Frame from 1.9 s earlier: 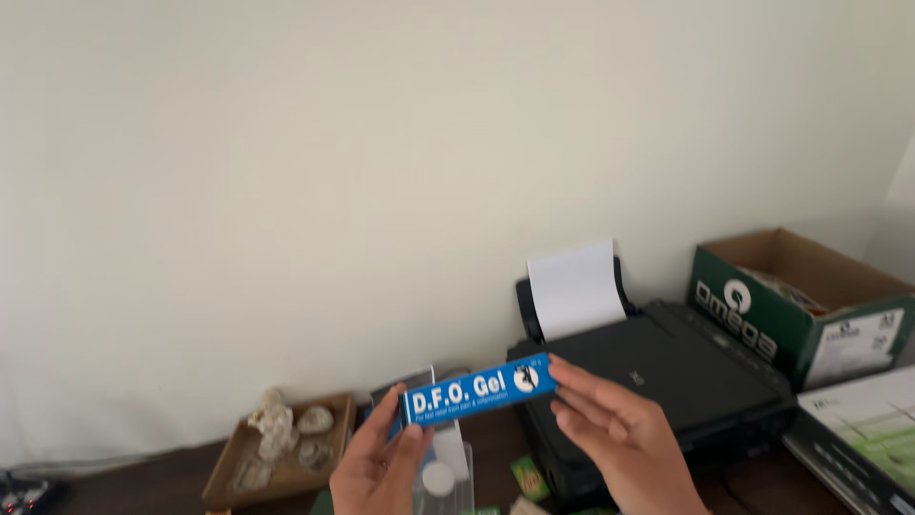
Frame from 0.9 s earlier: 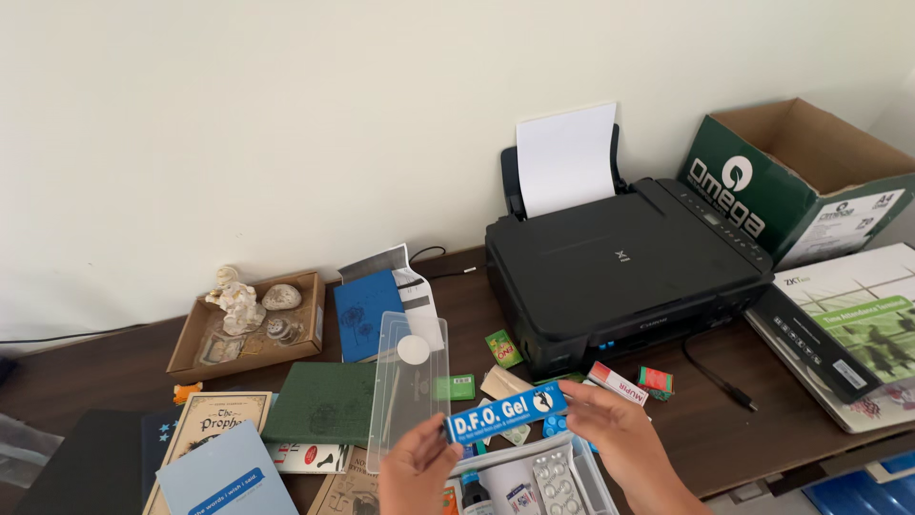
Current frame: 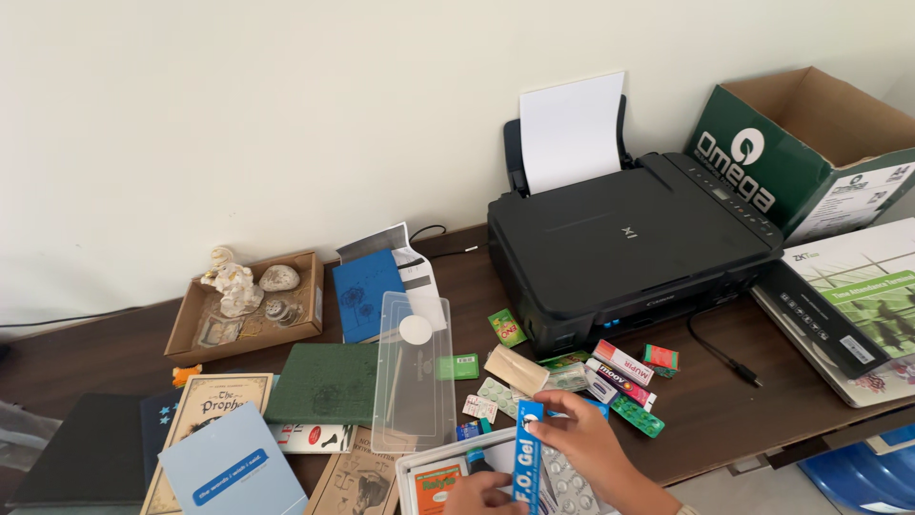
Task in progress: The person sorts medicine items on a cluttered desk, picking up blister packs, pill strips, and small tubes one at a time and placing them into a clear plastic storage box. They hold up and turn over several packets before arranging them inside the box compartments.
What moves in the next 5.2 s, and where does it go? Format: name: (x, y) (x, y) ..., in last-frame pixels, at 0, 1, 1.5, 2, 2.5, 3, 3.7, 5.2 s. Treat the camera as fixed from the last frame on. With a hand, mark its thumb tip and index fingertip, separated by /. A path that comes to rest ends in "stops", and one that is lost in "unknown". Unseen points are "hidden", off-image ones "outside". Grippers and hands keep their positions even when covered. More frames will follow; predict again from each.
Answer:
blue D.F.O. Gel carton: (528, 458) (537, 442) (536, 443) (524, 463) (541, 497) (547, 508) stops
left hand: (517, 510)/(506, 485) (502, 475)/(508, 454) (502, 471)/(503, 455) (495, 485)/(502, 452) (511, 500)/(517, 493) (500, 498)/(511, 493) (479, 495)/(477, 492) outside
right hand: (534, 429)/(533, 403) (573, 461)/(568, 432) (577, 471)/(563, 445) (582, 472)/(563, 439) (587, 497)/(567, 475) (594, 513)/(579, 489) outside/(574, 490) (590, 509)/(570, 492)

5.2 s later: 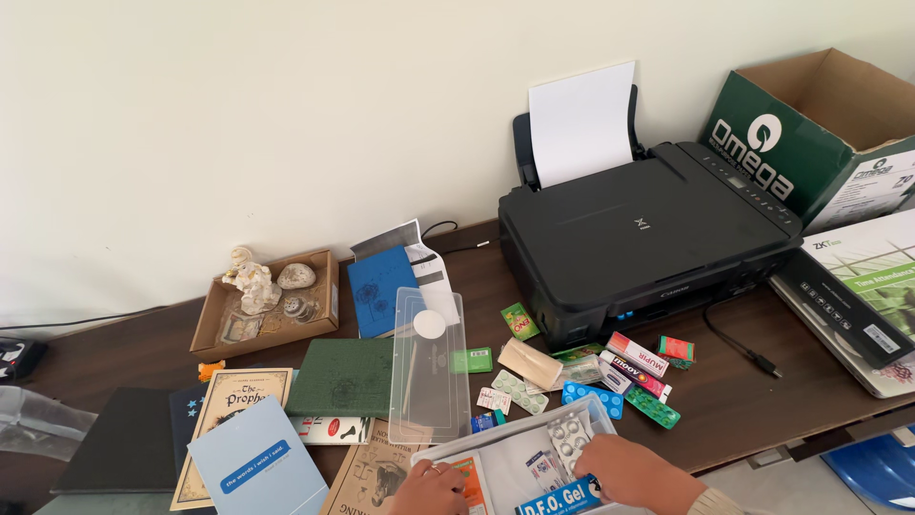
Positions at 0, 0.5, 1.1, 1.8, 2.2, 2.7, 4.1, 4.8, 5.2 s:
blue D.F.O. Gel carton: (560, 501) (561, 501) (563, 493) (533, 473) (533, 475) (537, 472) (519, 444) (513, 450) (511, 450)
left hand: (460, 505)/(448, 514) (482, 504)/(478, 497) (480, 496)/(477, 496) (487, 507)/(474, 499) (485, 507)/(478, 494) (483, 501)/(475, 487) (475, 488)/(481, 470) (481, 495)/(473, 466) (468, 484)/(471, 469)
right hand: (605, 496)/(585, 480) (598, 482)/(584, 478) (602, 494)/(575, 473) (556, 486)/(551, 466) (549, 484)/(545, 469) (561, 473)/(541, 458) (558, 467)/(569, 451) (558, 476)/(568, 467) (543, 485)/(559, 465)

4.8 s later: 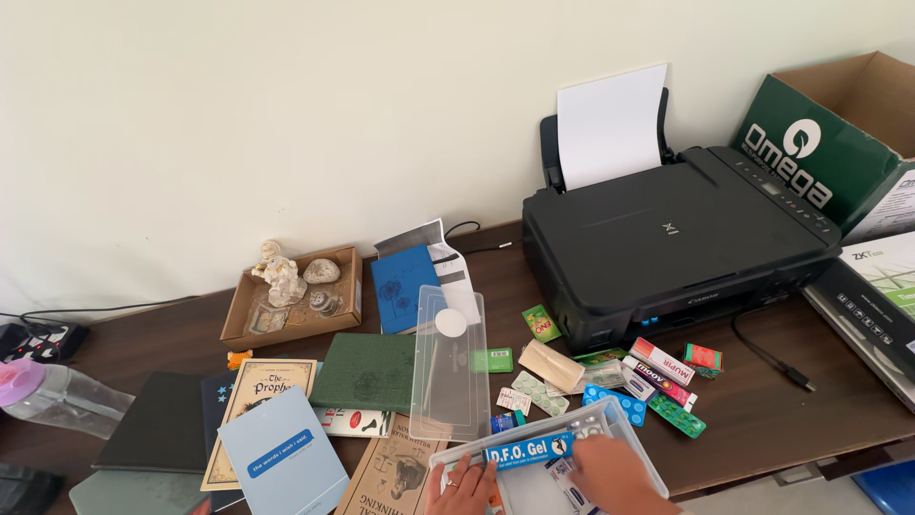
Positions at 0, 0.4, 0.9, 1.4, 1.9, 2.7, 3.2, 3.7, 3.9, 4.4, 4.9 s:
dark bottle with teal cap: hidden hidden hidden (468, 469) (489, 470) (535, 504) (533, 507) (542, 504) (541, 506) (505, 480) hidden
silver blister pack: (589, 431) (589, 431) (592, 432) (616, 438) stops
left hand: (496, 493)/(488, 464) (483, 481)/(486, 467) (491, 478)/(490, 462) (469, 471)/(467, 449) (478, 496)/(485, 454) (521, 513)/(528, 492) (510, 510)/(521, 493) (518, 504)/(527, 492) (513, 504)/(527, 492) (594, 467)/(596, 438) (616, 444)/(618, 422)
right hand: (576, 479)/(586, 471) (560, 487)/(576, 468) (575, 452)/(590, 449) (633, 395)/(640, 385) (591, 422)/(586, 398) (569, 479)/(554, 471) (606, 445)/(590, 432) (622, 420)/(614, 409) (645, 410)/(638, 401) (653, 425)/(654, 402) (635, 402)/(644, 389)

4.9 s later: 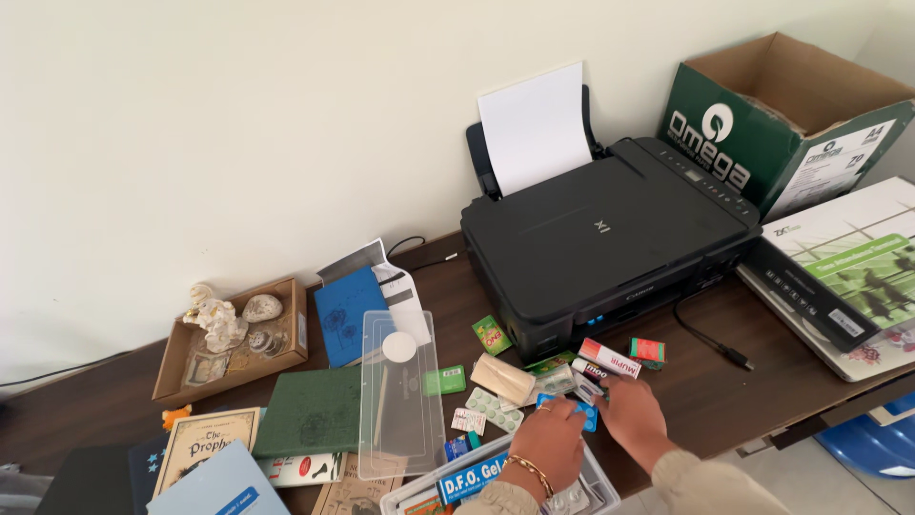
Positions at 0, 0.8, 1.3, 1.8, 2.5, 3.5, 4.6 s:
blue D.F.O. Gel carton: (482, 475) (486, 468) (489, 460) (490, 463) (490, 465) (463, 460) (421, 467)
dark bottle with teal cap: hidden hidden hidden hidden (506, 491) (472, 508) (441, 509)
silver blister pack: (569, 498) (569, 498) (569, 498) (569, 498) (569, 498) (521, 475) (473, 514)
small white and purple tube: (589, 391) (554, 475) (533, 494) (534, 497) hidden outside outside
left hand: (578, 448)/(579, 424) (526, 495)/(527, 477) (502, 506)/(501, 484) (505, 509)/(501, 492) (494, 503)/(487, 454) outside/(436, 452) (462, 501)/(418, 470)
right hand: (596, 398)/(604, 383) (573, 484)/(565, 469) (562, 496)/(559, 485) (555, 499)/(563, 481) (539, 508)/(548, 479) (549, 469)/(550, 454) (519, 494)/(508, 479)

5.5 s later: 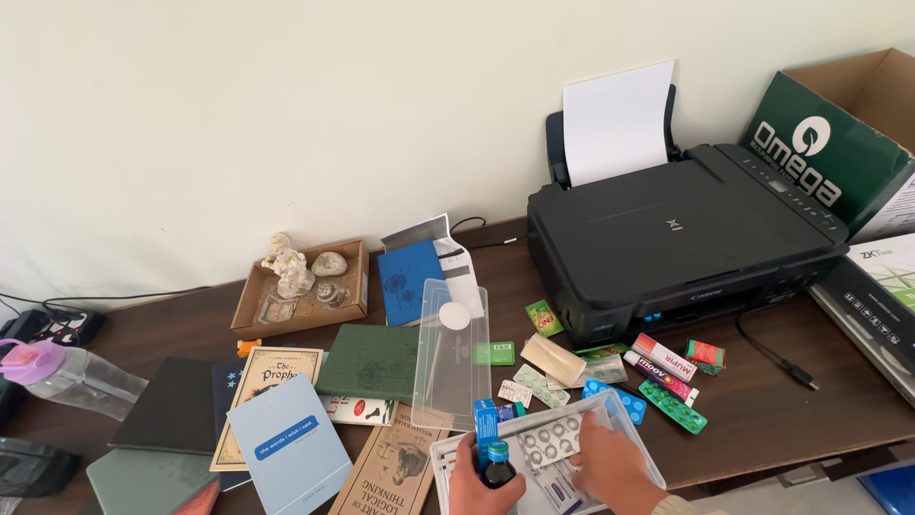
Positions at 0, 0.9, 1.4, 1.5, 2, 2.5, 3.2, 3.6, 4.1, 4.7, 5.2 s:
blue D.F.O. Gel carton: (486, 429) (483, 430) (473, 425) (465, 425) (465, 428) (465, 432) stops
dark bottle with teal cap: (497, 469) (491, 463) (483, 459) (475, 460) (475, 466) stops
silver blister pack: (550, 441) (520, 451) (520, 451) (520, 451) (520, 451) (520, 451) (486, 459) (503, 452) (521, 444) stops
blister pack of orange tablets: hidden hidden (565, 397) (546, 424) (521, 448) (506, 453) (517, 454) (545, 434) (578, 429) stops
left hand: (518, 475)/(473, 432) (513, 467)/(484, 433) (505, 461)/(475, 432) (499, 459)/(469, 431) (498, 468)/(460, 435) stops
right hand: (578, 480)/(593, 434) (593, 453)/(590, 447) (596, 408)/(582, 375) (576, 426)/(556, 401) (552, 470)/(529, 441) (538, 471)/(501, 448) (548, 464)/(519, 448) (514, 478)/(493, 467) (551, 468)/(524, 460) stops

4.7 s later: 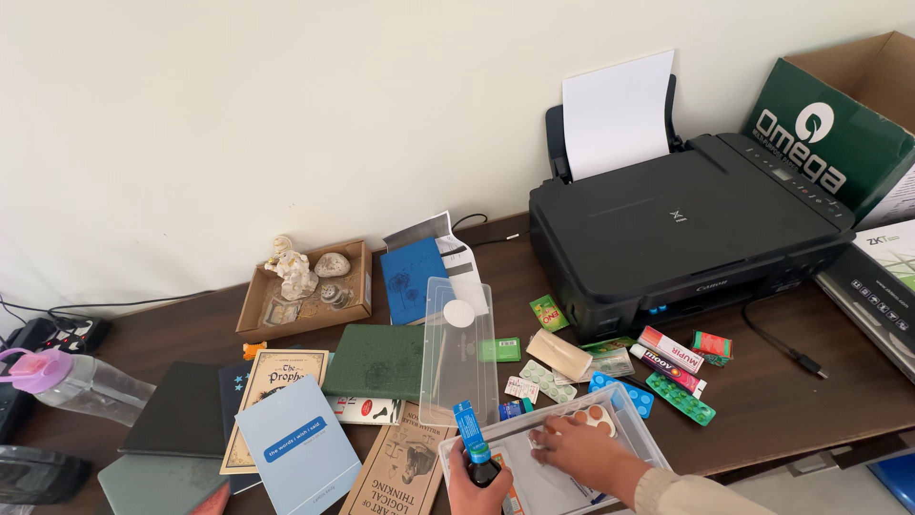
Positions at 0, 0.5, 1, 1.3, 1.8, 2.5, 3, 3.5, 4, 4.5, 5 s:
blue D.F.O. Gel carton: (470, 431) (469, 430) (472, 430) (470, 432) (471, 433) (469, 434) (528, 444) (563, 459) (566, 474) stops
dark bottle with teal cap: (483, 469) (482, 468) (485, 469) (483, 469) (484, 470) (483, 474) (506, 460) (481, 460) (501, 461) (523, 466) (505, 456)
blister pack of orange tablets: (590, 422) (590, 422) (574, 430) stops
left hand: (505, 469)/(469, 439) (504, 469)/(468, 439) (506, 472)/(468, 441) (506, 470)/(467, 441) (507, 471)/(467, 441) (504, 474)/(468, 437) (531, 472)/(522, 442) (504, 464)/(492, 449) (526, 474)/(512, 456) (544, 487)/(515, 452) (527, 465)/(511, 452)
right hand: (564, 462)/(538, 455) (562, 461)/(536, 453) (583, 482)/(593, 457) (592, 495)/(596, 462) (629, 485)/(613, 468) (593, 465)/(588, 460) (534, 460)/(524, 422) (566, 465)/(554, 452) (575, 478)/(567, 466) (604, 484)/(589, 459) (606, 480)/(584, 456)

